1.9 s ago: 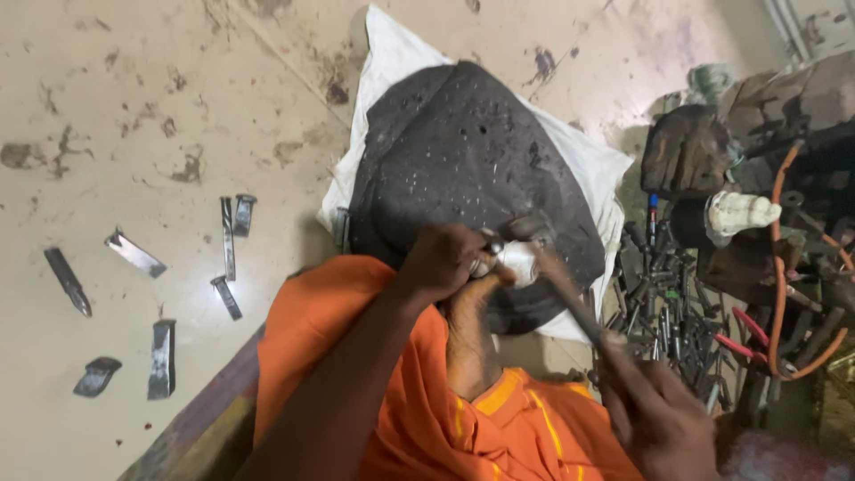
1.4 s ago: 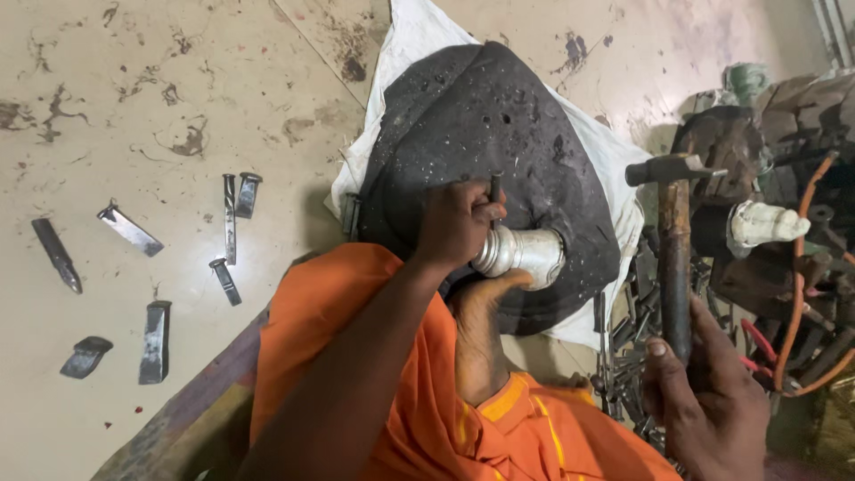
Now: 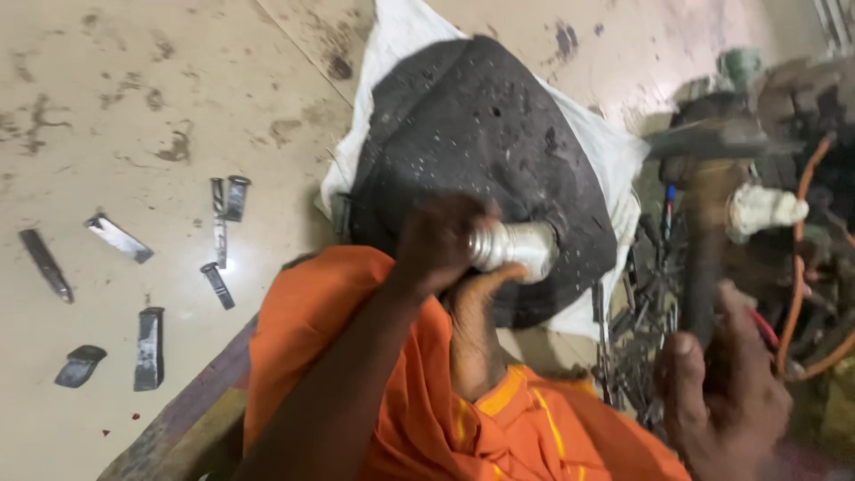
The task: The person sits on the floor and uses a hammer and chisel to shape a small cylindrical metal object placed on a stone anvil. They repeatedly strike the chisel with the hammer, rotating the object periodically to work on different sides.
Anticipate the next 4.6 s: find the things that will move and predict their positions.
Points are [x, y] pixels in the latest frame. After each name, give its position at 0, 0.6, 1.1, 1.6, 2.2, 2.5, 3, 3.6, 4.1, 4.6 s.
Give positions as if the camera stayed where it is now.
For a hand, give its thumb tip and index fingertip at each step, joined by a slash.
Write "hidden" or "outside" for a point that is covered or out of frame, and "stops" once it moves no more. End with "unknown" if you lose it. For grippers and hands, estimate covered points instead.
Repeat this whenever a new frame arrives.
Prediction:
wooden-handled hammer: [704, 240] [583, 189] [602, 166] [624, 125] [566, 198] [567, 220] [595, 237] [570, 278] [617, 269] [663, 276]
small steel chisel: [486, 218] [477, 194] [460, 179] [483, 194] [484, 207] [486, 211] [485, 219] [483, 230] [479, 213] [477, 217]
left hand: [491, 230]/[488, 223] [477, 206]/[473, 212] [472, 191]/[473, 193] [484, 205]/[487, 207] [492, 216]/[491, 213] [488, 220]/[488, 219] [485, 226]/[486, 228] [475, 233]/[492, 228] [471, 222]/[487, 214] [476, 212]/[478, 213]
right hand: [667, 337]/[692, 307] [547, 246]/[560, 229] [580, 237]/[592, 216] [681, 236]/[678, 180] [625, 276]/[614, 210] [629, 316]/[622, 246] [644, 343]/[652, 283] [613, 379]/[619, 323] [637, 373]/[665, 323] [654, 352]/[690, 310]

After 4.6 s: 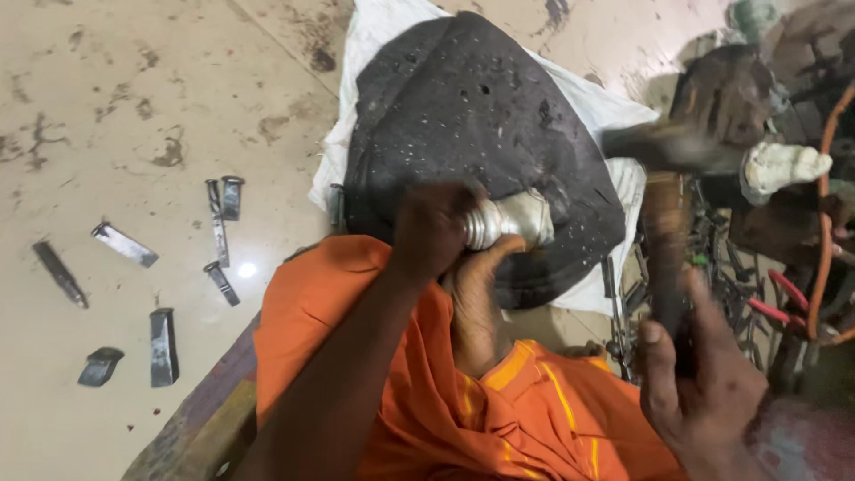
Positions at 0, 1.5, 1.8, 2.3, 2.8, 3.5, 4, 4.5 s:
wooden-handled hammer: [665, 240] [591, 153] [550, 159] [580, 152] [586, 207] [555, 261] [559, 283] [600, 317]
small steel chisel: [474, 198] [471, 174] [471, 180] [480, 188] [482, 202] hidden hidden [396, 161]
left hand: [472, 192]/[475, 194] [475, 183]/[476, 182] [475, 187]/[479, 187] [484, 199]/[479, 200] [485, 211]/[482, 211] [476, 219]/[493, 208] [480, 233]/[488, 218] [407, 162]/[407, 166]
right hand: [660, 319]/[696, 273] [630, 238]/[642, 178] [624, 221]/[611, 174] [646, 251]/[648, 187] [638, 303]/[641, 244] [608, 353]/[604, 298] [604, 364]/[600, 312] [603, 378]/[617, 344]

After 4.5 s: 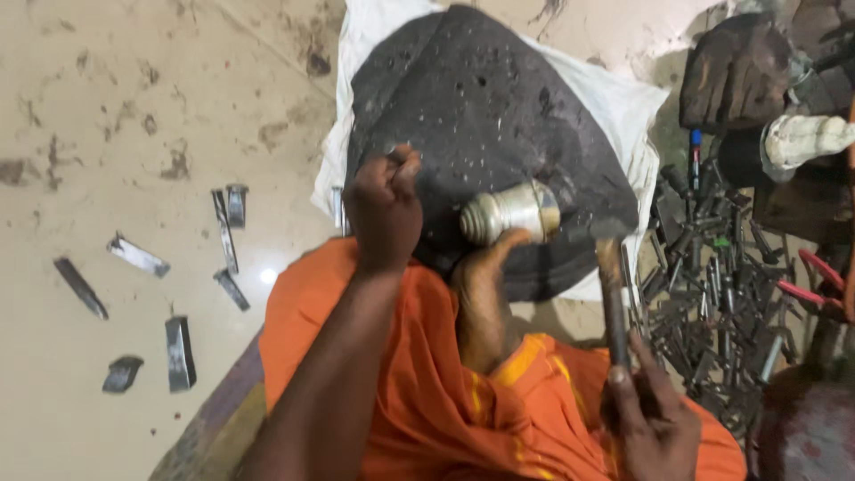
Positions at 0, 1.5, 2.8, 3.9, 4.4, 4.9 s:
wooden-handled hammer: [613, 307] [510, 329] [652, 384] stops
silver cylindrical metal ornament: [509, 214] [455, 204] outside outside outside outside
left hand: [407, 161]/[408, 165] [497, 231]/[488, 188] outside/[588, 431] outside/[635, 456] outside outside
right hand: [619, 370]/[633, 335] [511, 351]/[503, 320] outside/[586, 378] outside outside/[581, 454] outside/[571, 447]

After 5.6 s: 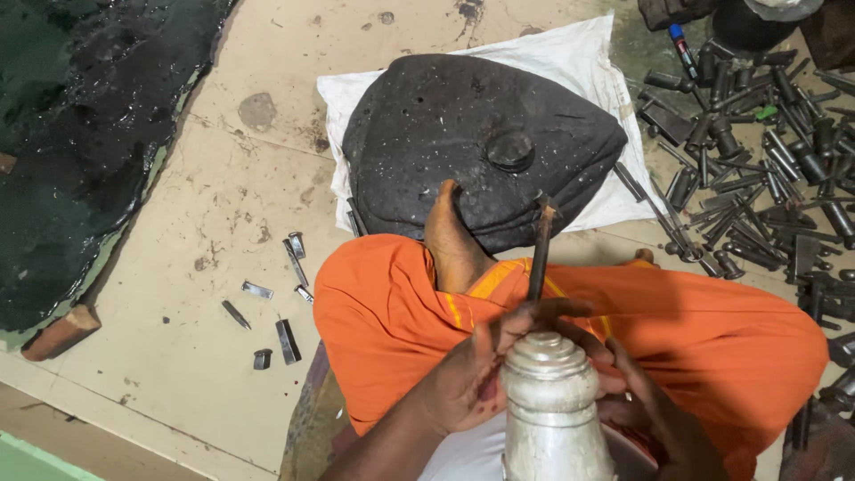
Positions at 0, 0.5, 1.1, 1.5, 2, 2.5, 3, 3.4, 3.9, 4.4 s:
silver cylindrical metal ornament: [553, 414] [562, 392] [555, 359] [526, 310] [523, 299] [515, 325] [522, 320] [476, 309] [444, 230] [421, 221]
left hand: [471, 321]/[586, 314] [550, 327]/[575, 315] [531, 288]/[553, 275] [482, 269]/[487, 248] [511, 302]/[489, 257] [503, 329]/[472, 307] [525, 318]/[486, 269] [495, 310]/[454, 252] [450, 233]/[423, 211] [428, 202]/[415, 182]
right hand: [607, 469]/[618, 349] [644, 455]/[597, 355] [614, 433]/[570, 326] [572, 363]/[570, 295] [598, 319]/[569, 282] [588, 304]/[544, 284] [563, 276]/[543, 286] [542, 293]/[523, 270] [596, 317]/[585, 307] [612, 297]/[593, 285]

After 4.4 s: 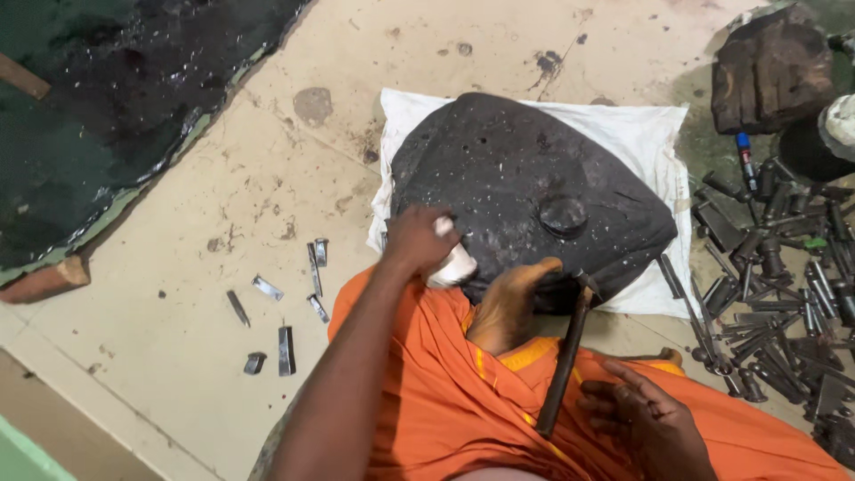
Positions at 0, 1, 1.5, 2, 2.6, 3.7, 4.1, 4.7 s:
silver cylindrical metal ornament: [446, 254] [500, 232] [489, 215] [501, 220] [514, 225] [503, 224] [508, 235] [506, 238]
round black support disc: [561, 214] [561, 214] [561, 214] [561, 214] [565, 212] [534, 218] hidden hidden
left hand: [459, 238]/[449, 213] [478, 254]/[501, 206] [486, 230]/[477, 189] [499, 237]/[482, 206] [517, 248]/[505, 205] [513, 251]/[492, 197] [531, 245]/[497, 200] [487, 237]/[489, 220]
right hand: [625, 384]/[605, 364] [612, 390]/[594, 367] [611, 386]/[591, 362] [605, 387]/[581, 362] [553, 256]/[575, 217] [519, 243]/[547, 178] [530, 239]/[552, 198] [570, 346]/[577, 320]

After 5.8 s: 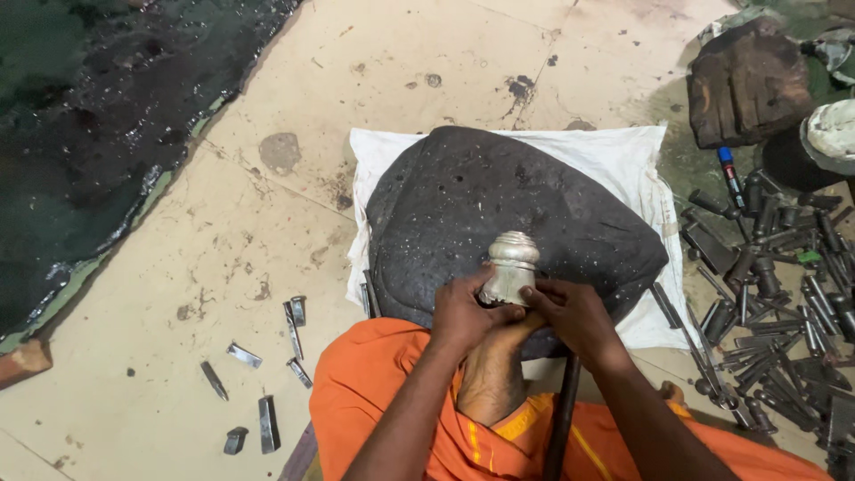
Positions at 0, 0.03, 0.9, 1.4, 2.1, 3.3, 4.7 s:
wooden-handled hammer: [564, 408] [564, 408] [574, 392] [563, 342] [588, 316] [565, 337] [612, 353]
silver cylindrical metal ornament: [510, 269] [511, 269] [515, 276] [522, 270] [516, 267] [514, 266] [537, 252]
left hand: [522, 313]/[490, 268] [523, 314]/[492, 267] [536, 311]/[482, 263] [536, 305]/[486, 263] [534, 306]/[483, 265] [532, 306]/[482, 260] [217, 295]/[214, 278]
right hand: [525, 291]/[528, 287] [527, 292]/[526, 288] [574, 370]/[572, 351] [598, 365]/[566, 326] [612, 345]/[587, 311] [600, 351]/[551, 316] [607, 342]/[609, 321]

